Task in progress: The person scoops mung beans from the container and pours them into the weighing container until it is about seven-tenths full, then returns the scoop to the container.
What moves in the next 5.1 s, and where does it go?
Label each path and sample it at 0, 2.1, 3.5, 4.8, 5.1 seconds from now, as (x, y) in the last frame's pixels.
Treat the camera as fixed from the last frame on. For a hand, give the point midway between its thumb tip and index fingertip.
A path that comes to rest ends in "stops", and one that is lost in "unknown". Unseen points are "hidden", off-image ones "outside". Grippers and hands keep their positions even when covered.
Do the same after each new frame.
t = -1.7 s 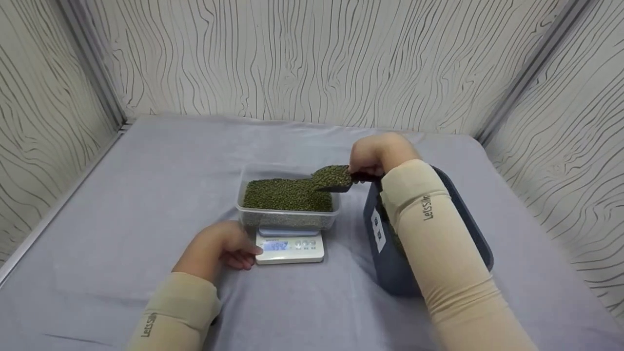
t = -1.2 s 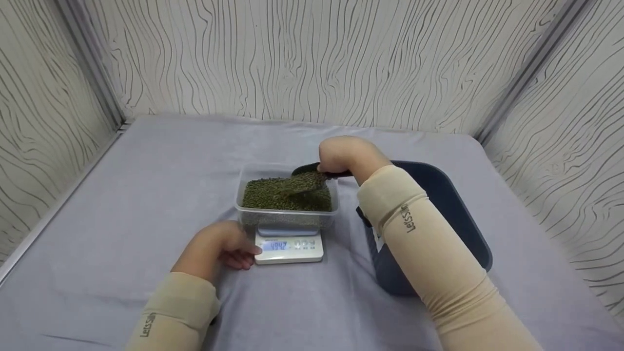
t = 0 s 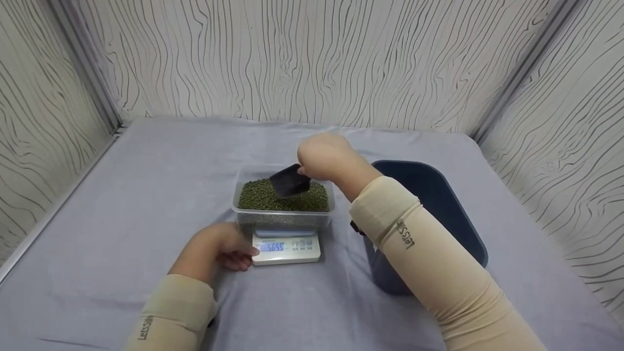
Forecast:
black plastic scoop: (293, 179) (414, 187) (396, 213) (405, 227) (409, 221)
right hand: (313, 181) (436, 180) (406, 212) (420, 214) (428, 208)

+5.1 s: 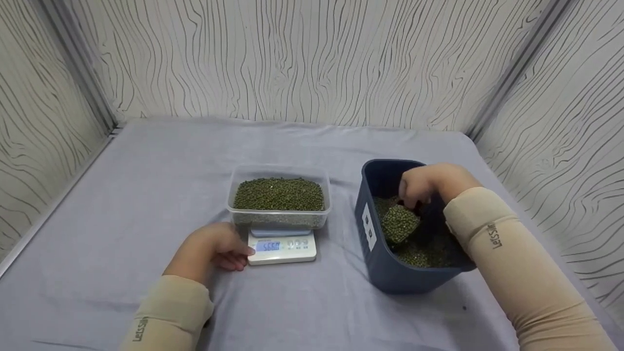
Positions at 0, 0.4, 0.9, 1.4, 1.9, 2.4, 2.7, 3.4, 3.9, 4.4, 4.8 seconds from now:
black plastic scoop: (405, 219) (409, 212) (412, 203) (418, 194) (419, 187) (421, 187) (420, 185) (413, 178) (381, 166) (347, 171) (338, 175)
right hand: (422, 206) (429, 203) (434, 197) (443, 192) (441, 191) (442, 190) (441, 190) (435, 183) (402, 171) (368, 175) (363, 175)

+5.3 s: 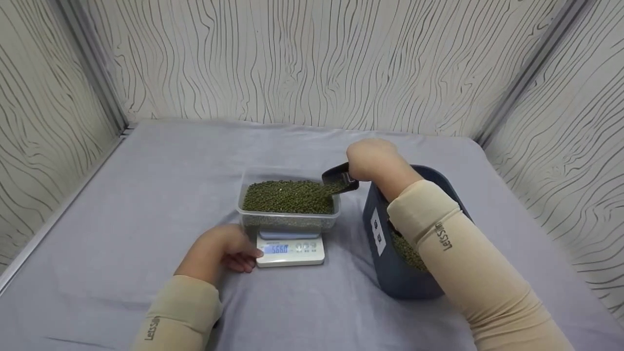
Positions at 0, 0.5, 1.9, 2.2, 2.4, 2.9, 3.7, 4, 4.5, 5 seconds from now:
black plastic scoop: (344, 177) (332, 178) (375, 178) (410, 181) (419, 189) (419, 204) (409, 220) (406, 229) (407, 234) (408, 227)
right hand: (365, 178) (356, 182) (400, 175) (434, 174) (436, 180) (428, 195) (417, 222) (414, 227) (417, 231) (425, 224)

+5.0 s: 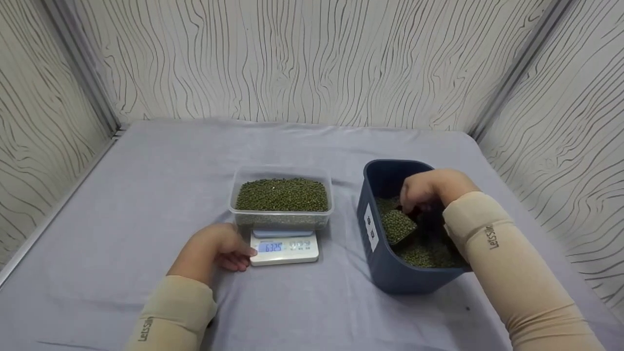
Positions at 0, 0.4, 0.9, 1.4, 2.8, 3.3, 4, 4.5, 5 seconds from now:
black plastic scoop: (402, 222) (407, 214) (412, 202) (417, 191) (416, 183) (414, 178) (369, 164) (333, 173) (319, 173)
right hand: (418, 219) (425, 204) (434, 194) (441, 188) (440, 191) (437, 186) (392, 169) (355, 178) (339, 180)

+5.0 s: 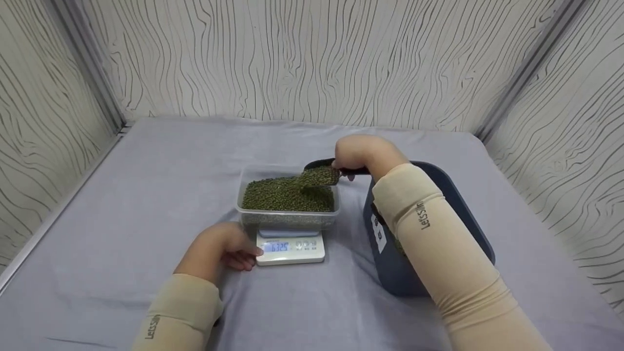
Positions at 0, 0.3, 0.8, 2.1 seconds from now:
black plastic scoop: (327, 173) (319, 169) (306, 167) hidden
right hand: (347, 180) (339, 175) (325, 168) unknown

